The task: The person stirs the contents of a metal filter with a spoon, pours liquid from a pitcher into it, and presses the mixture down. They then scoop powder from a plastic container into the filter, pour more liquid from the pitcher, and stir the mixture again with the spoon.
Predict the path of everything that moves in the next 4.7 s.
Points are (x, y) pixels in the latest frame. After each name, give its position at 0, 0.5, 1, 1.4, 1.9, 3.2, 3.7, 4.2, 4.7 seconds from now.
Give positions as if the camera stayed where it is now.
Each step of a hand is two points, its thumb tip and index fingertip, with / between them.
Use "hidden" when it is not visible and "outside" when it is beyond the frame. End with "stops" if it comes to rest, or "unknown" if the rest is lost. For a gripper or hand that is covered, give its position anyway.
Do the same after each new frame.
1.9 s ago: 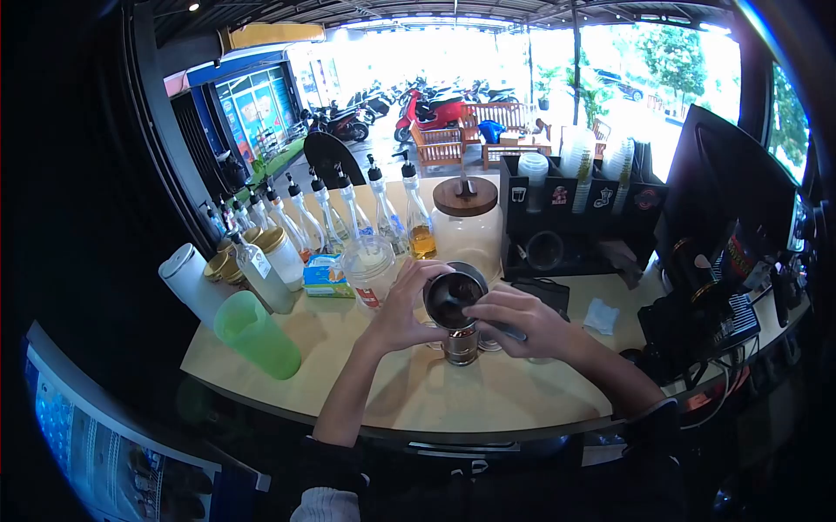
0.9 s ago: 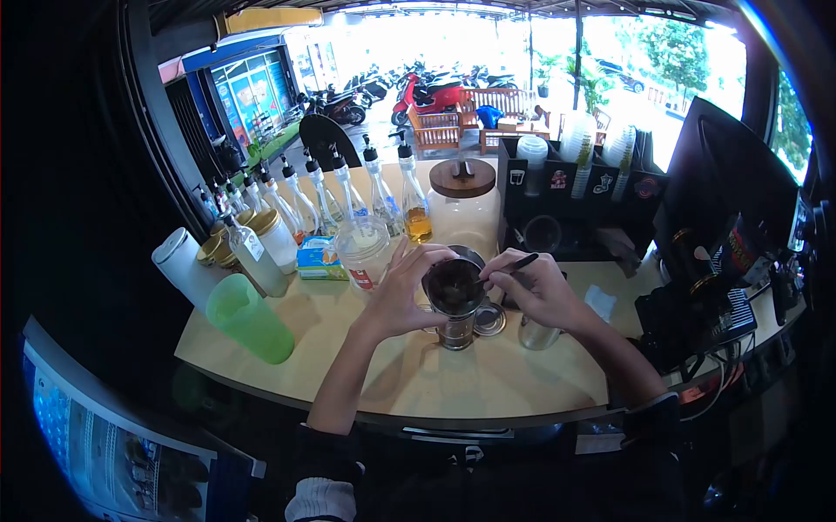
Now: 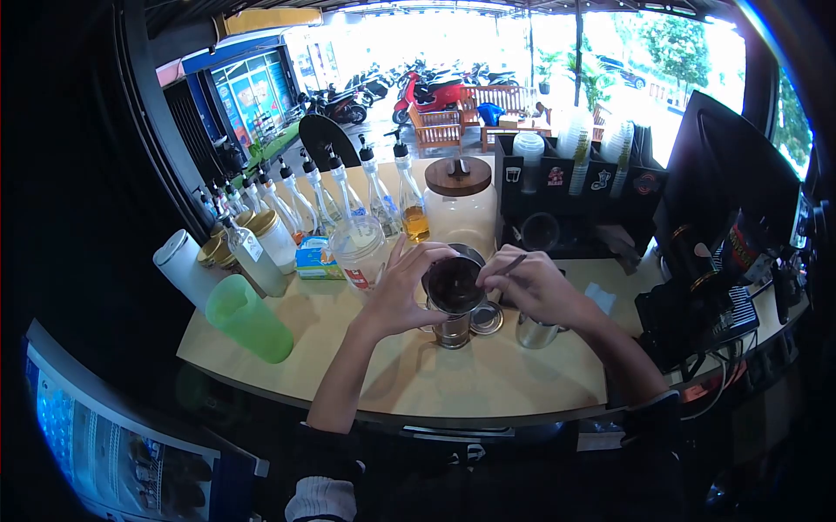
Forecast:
metal spoon: (494, 277) (498, 284) (503, 280) (501, 269) (500, 261) (472, 258) (482, 256) (479, 248) (482, 267)
right hand: (489, 278)/(484, 277) (492, 288)/(485, 285) (495, 282)/(488, 281) (496, 269)/(489, 271) (498, 260)/(490, 264) (474, 260)/(467, 260) (481, 258)/(477, 257) (476, 252)/(475, 252) (476, 269)/(473, 263)

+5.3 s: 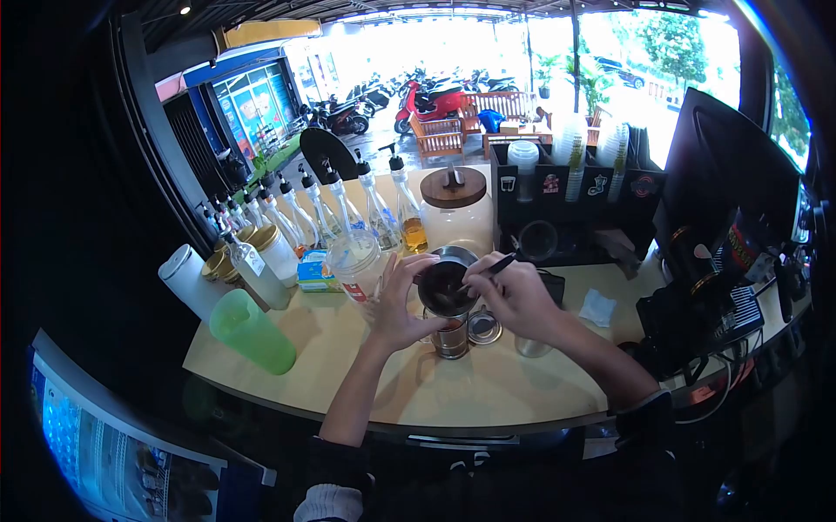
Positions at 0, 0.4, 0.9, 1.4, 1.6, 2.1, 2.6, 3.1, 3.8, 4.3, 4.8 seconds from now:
metal spoon: (479, 278) (490, 266) (482, 272) (483, 266) (482, 267) (470, 273) (436, 266) (404, 274) (399, 271) stops
steel pitcher: (533, 345) (533, 345) (533, 345) (533, 345) (533, 345) (533, 345) (533, 345) (541, 328) (489, 251) (455, 248) (451, 252)
left hand: (453, 316)/(431, 256) (447, 316)/(439, 256) (448, 318)/(443, 260) (450, 315)/(428, 260) (451, 315)/(427, 264) (453, 318)/(428, 263) (436, 276)/(434, 268) (408, 270)/(408, 261) (405, 266)/(400, 259) (406, 265)/(402, 255) unknown
right hand: (474, 276)/(472, 276) (483, 267)/(475, 268) (475, 277)/(469, 276) (485, 257)/(477, 260) (485, 256)/(479, 260) (469, 270)/(469, 269) (512, 274)/(509, 259) (566, 323)/(563, 330) (517, 221)/(530, 231) (473, 222)/(495, 222) (465, 229)/(483, 225)

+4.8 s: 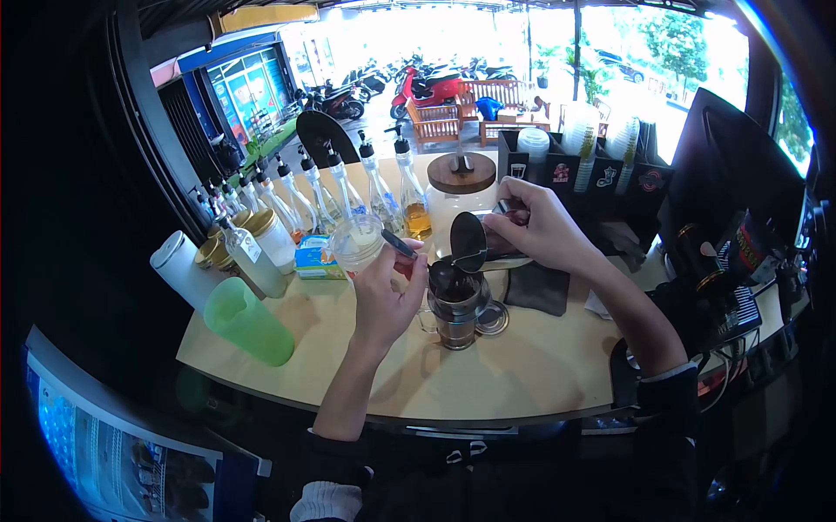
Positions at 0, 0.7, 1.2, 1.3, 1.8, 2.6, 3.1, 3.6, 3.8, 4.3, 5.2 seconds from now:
steel pitcher: (489, 241) (481, 239) (475, 236) (475, 234) (485, 228) (480, 230) (492, 228) (496, 228) (488, 226) (494, 224) (495, 228)
right hand: (484, 216)/(503, 212) (479, 215)/(500, 211) (472, 213)/(495, 208) (471, 212)/(495, 207) (483, 206)/(508, 201) (480, 205)/(502, 198) (494, 199)/(521, 196) (501, 201)/(528, 198) (496, 198)/(523, 196) (499, 195)/(525, 195) (502, 204)/(530, 199)

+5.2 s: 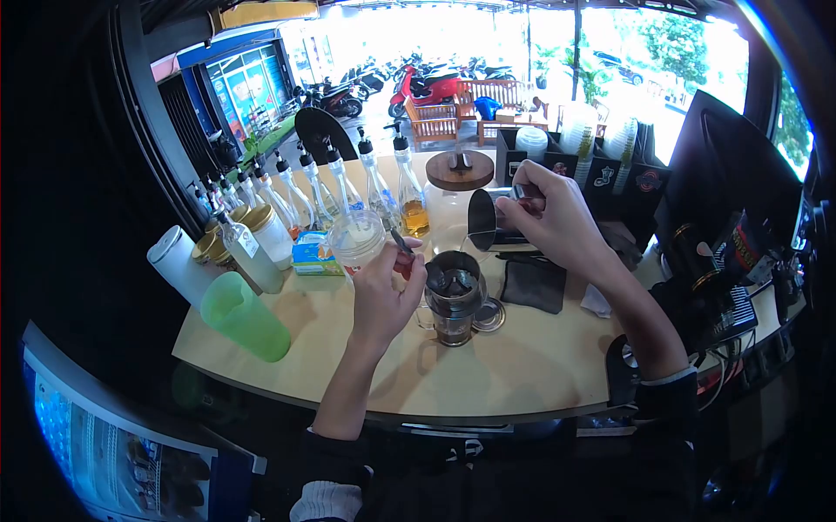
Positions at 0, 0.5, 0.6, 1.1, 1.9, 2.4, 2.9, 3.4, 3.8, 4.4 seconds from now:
metal spoon: (415, 257) (414, 257) (414, 257) (420, 258) (420, 261) (423, 262) (453, 263) (492, 267) (476, 281) (490, 264)
steel pitcher: (496, 219) (498, 222) (498, 222) (489, 234) (544, 272) (537, 315) (551, 332) stops
right hand: (501, 200)/(529, 196) (503, 204)/(531, 199) (500, 203)/(526, 198) (481, 212)/(505, 208) (550, 243)/(565, 251) (554, 294)/(559, 304) (538, 283)/(540, 246) (485, 266)/(482, 256) (486, 276)/(474, 271) (496, 257)/(482, 256)

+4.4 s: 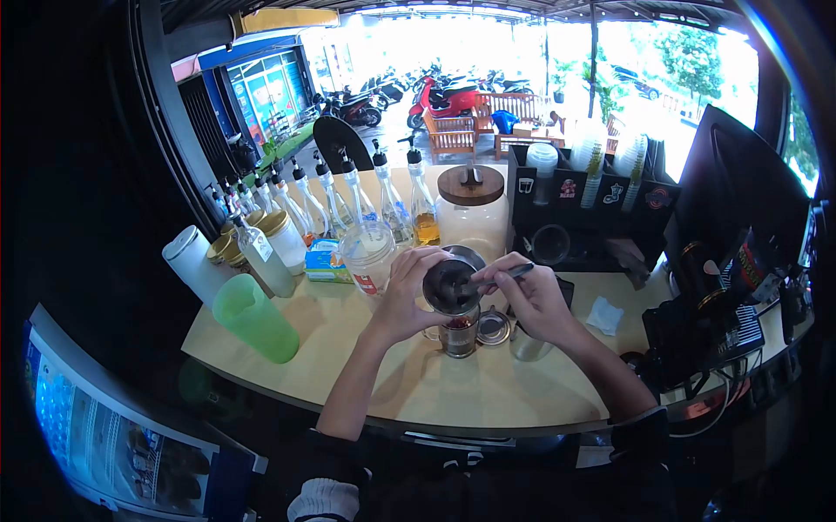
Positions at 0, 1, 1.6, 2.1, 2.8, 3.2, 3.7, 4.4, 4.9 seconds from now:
metal spoon: (492, 278) (495, 267) (481, 272) (471, 272) (515, 261) (534, 322) (502, 353) (498, 359) (498, 359)
steel pitcher: (529, 343) (529, 343) (529, 343) (529, 343) (529, 343) (529, 343) (529, 343) (535, 333) (527, 279)
right hand: (498, 272)/(485, 271) (495, 262)/(483, 266) (482, 264)/(476, 269) (474, 270)/(470, 275) (542, 241)/(526, 242) (546, 324)/(542, 320) (508, 380)/(498, 365) (560, 319)/(559, 321) (562, 257)/(569, 267)

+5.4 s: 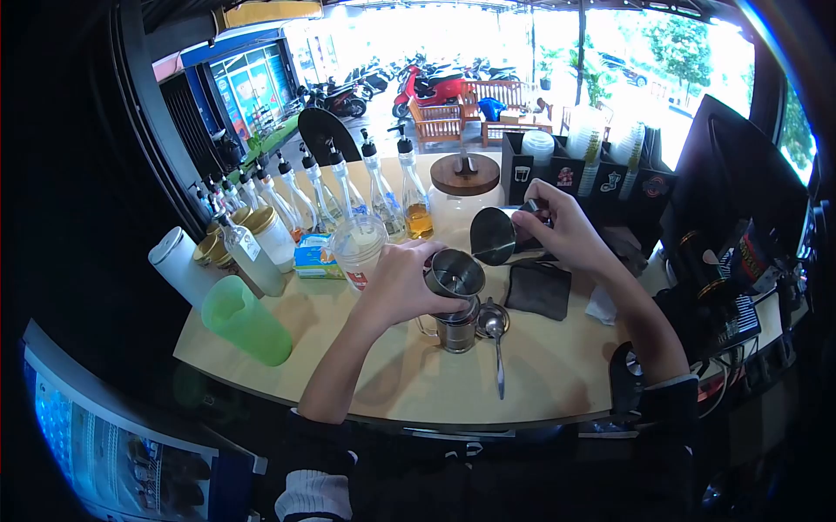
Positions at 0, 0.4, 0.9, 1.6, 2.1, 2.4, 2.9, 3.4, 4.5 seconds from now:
steel pitcher: (504, 235) (495, 233) (495, 236) (501, 231) (486, 234) (490, 242) (537, 254) (564, 312) (541, 348)
left hand: (463, 301)/(444, 252) (462, 303)/(441, 253) (462, 304)/(443, 254) (464, 304)/(444, 253) (459, 297)/(434, 240) (459, 296)/(434, 238) (460, 299)/(430, 243) (455, 290)/(426, 238) (464, 310)/(438, 256)
right hand: (514, 212)/(531, 211) (502, 217)/(520, 212) (498, 221)/(520, 211) (491, 221)/(515, 212) (471, 223)/(497, 211) (475, 225)/(500, 214) (523, 224)/(545, 224) (569, 280)/(580, 287) (573, 318)/(571, 325)

